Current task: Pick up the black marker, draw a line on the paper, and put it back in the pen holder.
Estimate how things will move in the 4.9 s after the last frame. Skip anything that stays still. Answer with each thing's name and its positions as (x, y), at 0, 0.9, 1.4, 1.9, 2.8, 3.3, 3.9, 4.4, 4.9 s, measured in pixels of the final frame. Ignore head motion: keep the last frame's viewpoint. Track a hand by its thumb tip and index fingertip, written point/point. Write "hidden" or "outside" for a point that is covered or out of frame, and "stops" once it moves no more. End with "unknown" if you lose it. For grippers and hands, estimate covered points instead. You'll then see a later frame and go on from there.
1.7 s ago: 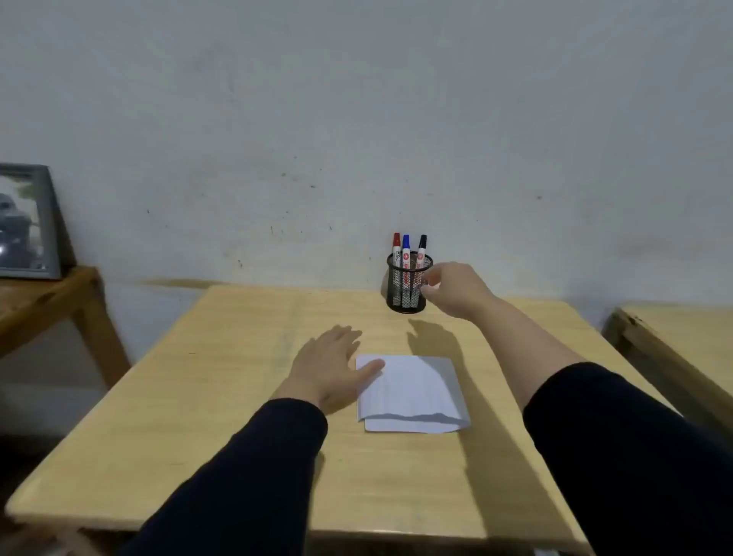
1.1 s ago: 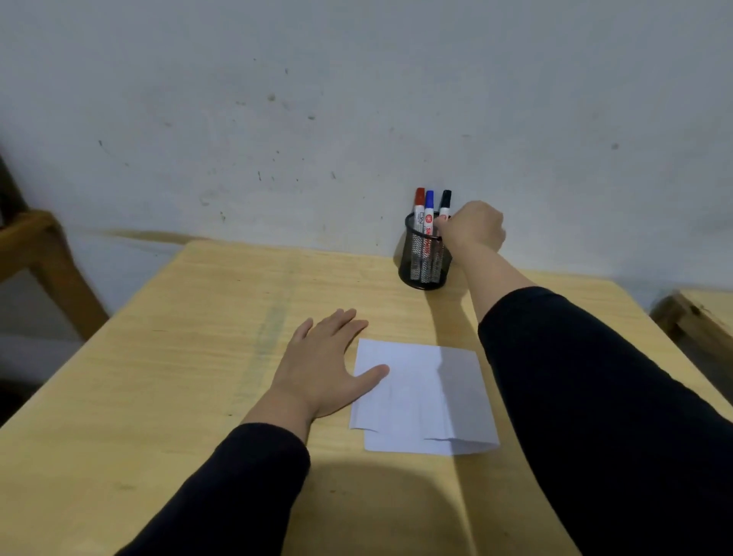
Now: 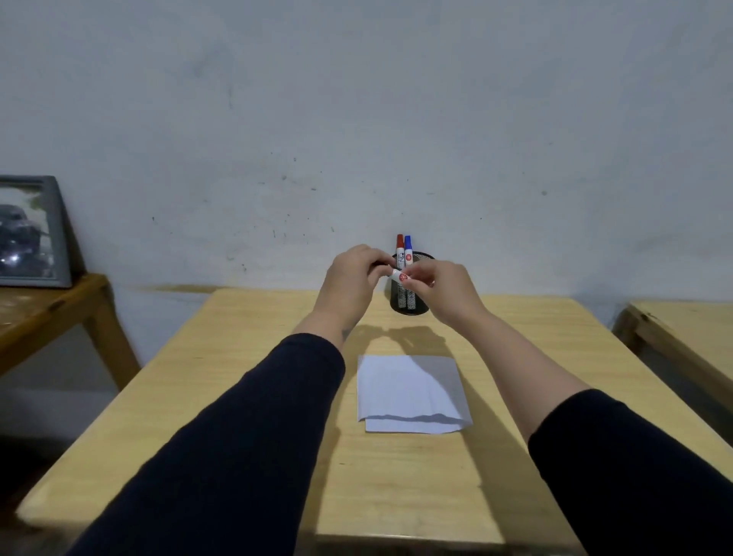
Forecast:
black marker: (405, 279) (421, 267) (426, 296) (406, 324) (397, 325) (422, 298) (439, 270) (443, 266) (414, 260)
black marker cap: (386, 271) (378, 286) (354, 337) (357, 341) (357, 341) (357, 339) (380, 277) (392, 270) (375, 249)
left hand: (386, 266)/(394, 262) (375, 272)/(380, 294) (354, 345)/(354, 342) (376, 370)/(338, 337) (362, 366)/(338, 336) (363, 332)/(365, 310) (378, 281)/(378, 273) (389, 272)/(396, 266) (375, 248)/(384, 246)
right hand: (403, 278)/(400, 277) (405, 264)/(396, 271) (410, 288)/(404, 301) (372, 317)/(370, 331) (372, 331)/(374, 346) (394, 296)/(391, 305) (411, 273)/(415, 269) (414, 271)/(414, 264) (419, 265)/(445, 231)

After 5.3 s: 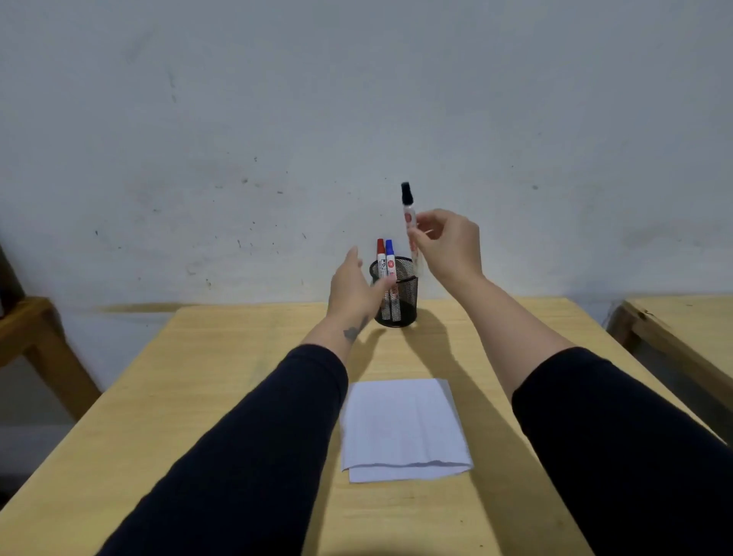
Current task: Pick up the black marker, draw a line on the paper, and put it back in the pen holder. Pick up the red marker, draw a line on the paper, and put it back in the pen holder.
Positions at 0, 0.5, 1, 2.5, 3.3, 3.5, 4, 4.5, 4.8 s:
black marker: (411, 229) (398, 259) hidden (405, 270) stops
red marker: (384, 277) (384, 277) (383, 257) (416, 251) (414, 301) (404, 318) (392, 344) stops
black marker cap: (407, 193) (397, 235) hidden (404, 240) stops
red marker cap: (380, 245) (380, 245) (382, 246) (370, 245) (329, 368) stops
left hand: (394, 277)/(353, 246) (410, 291)/(387, 275) (394, 282)/(389, 284) (372, 248)/(371, 241) (326, 378)/(331, 375) (332, 361)/(323, 354) (353, 394)/(313, 355) stops
right hand: (409, 222)/(411, 223) (409, 256)/(408, 259) (390, 257)/(388, 262) (408, 248)/(395, 264) (381, 312)/(384, 311) (370, 322)/(374, 330) (360, 359)/(359, 371) stops

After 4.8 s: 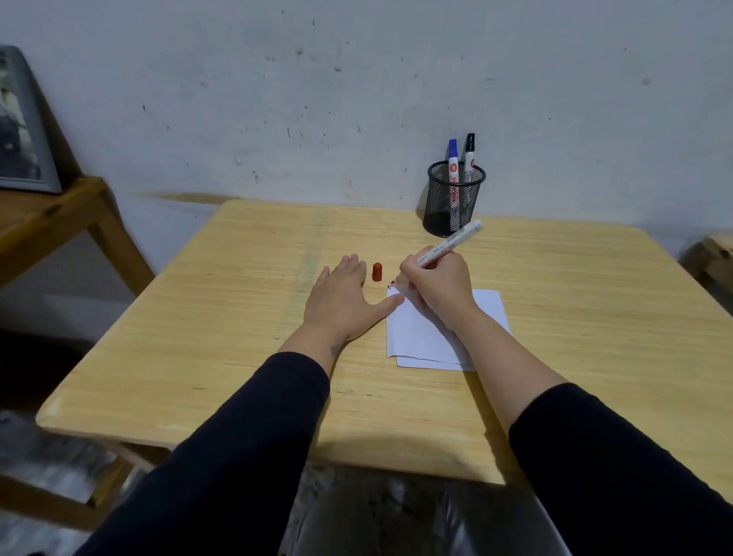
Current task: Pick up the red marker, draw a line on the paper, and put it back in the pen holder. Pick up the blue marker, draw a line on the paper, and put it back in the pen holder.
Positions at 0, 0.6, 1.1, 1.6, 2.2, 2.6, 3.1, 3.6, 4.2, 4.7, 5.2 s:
red marker: (439, 251) (465, 234) (496, 176) (473, 174) (493, 132) (477, 158) hidden hidden (479, 177) stops
blue marker: (454, 185) (454, 185) (454, 185) (454, 185) (454, 185) (454, 185) (454, 185) (447, 157) (470, 169) (479, 182) (525, 202)
red marker cap: (377, 272) (384, 260) (423, 181) (418, 177) (490, 94) (486, 117) hidden hidden (484, 147) stops
blue marker cap: (452, 148) (452, 148) (452, 148) (452, 148) (452, 148) (452, 148) (452, 148) (444, 132) (442, 155) (420, 183) (390, 228)
left hand: (401, 291)/(361, 254) (383, 258)/(383, 253) (419, 184)/(427, 175) (413, 177)/(420, 173) (452, 176)/(415, 137) (472, 205)/(441, 178) (474, 202)/(444, 180) (465, 201)/(447, 184) (433, 158)/(438, 140) (416, 185)/(426, 186) (390, 228)/(394, 229)
right hand: (407, 261)/(406, 271) (432, 229)/(436, 224) (460, 175)/(460, 172) (458, 172)/(484, 167) (496, 131)/(497, 123) (480, 149)/(482, 144) (475, 147)/(473, 140) (446, 146)/(446, 152) (461, 166)/(451, 165) (470, 175)/(454, 203) (493, 200)/(481, 210)

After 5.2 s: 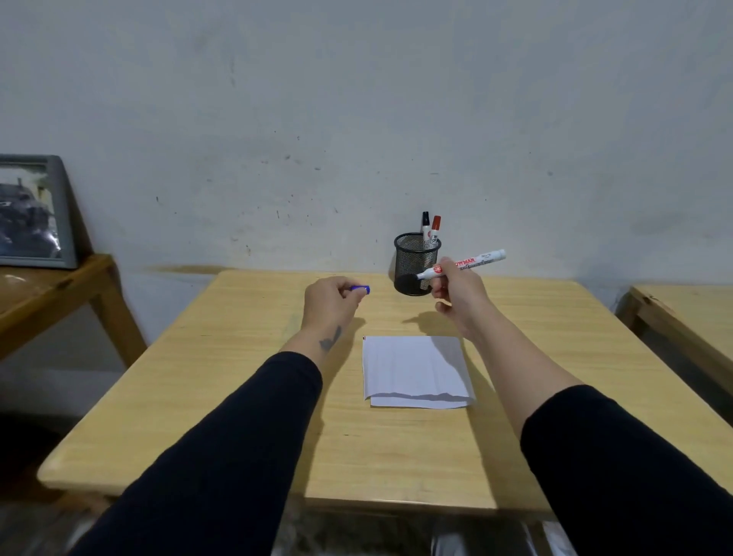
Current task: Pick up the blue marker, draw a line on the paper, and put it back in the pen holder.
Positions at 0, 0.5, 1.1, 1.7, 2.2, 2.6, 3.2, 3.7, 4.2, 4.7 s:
blue marker: (462, 265) (422, 283) (402, 307) (408, 303) (439, 277) (448, 251) (454, 250) (430, 250) (428, 206) (402, 235)
blue marker cap: (361, 289) (358, 324) (358, 324) (358, 324) (358, 321) (374, 257) (400, 253) (380, 249) (415, 186) (401, 218)
left hand: (361, 288)/(364, 289) (359, 318)/(352, 301) (371, 345)/(336, 313) (372, 344)/(337, 312) (365, 327)/(361, 323) (375, 259)/(373, 252) (401, 258)/(403, 252) (380, 252)/(383, 248) (407, 251)/(377, 227) (422, 264)/(407, 249)
right hand: (441, 263)/(432, 271) (394, 292)/(391, 283) (379, 306)/(379, 322) (385, 307)/(380, 322) (414, 273)/(411, 277) (423, 254)/(430, 244) (425, 252)/(428, 243) (432, 245)/(465, 233) (428, 214)/(426, 208) (406, 241)/(411, 240)

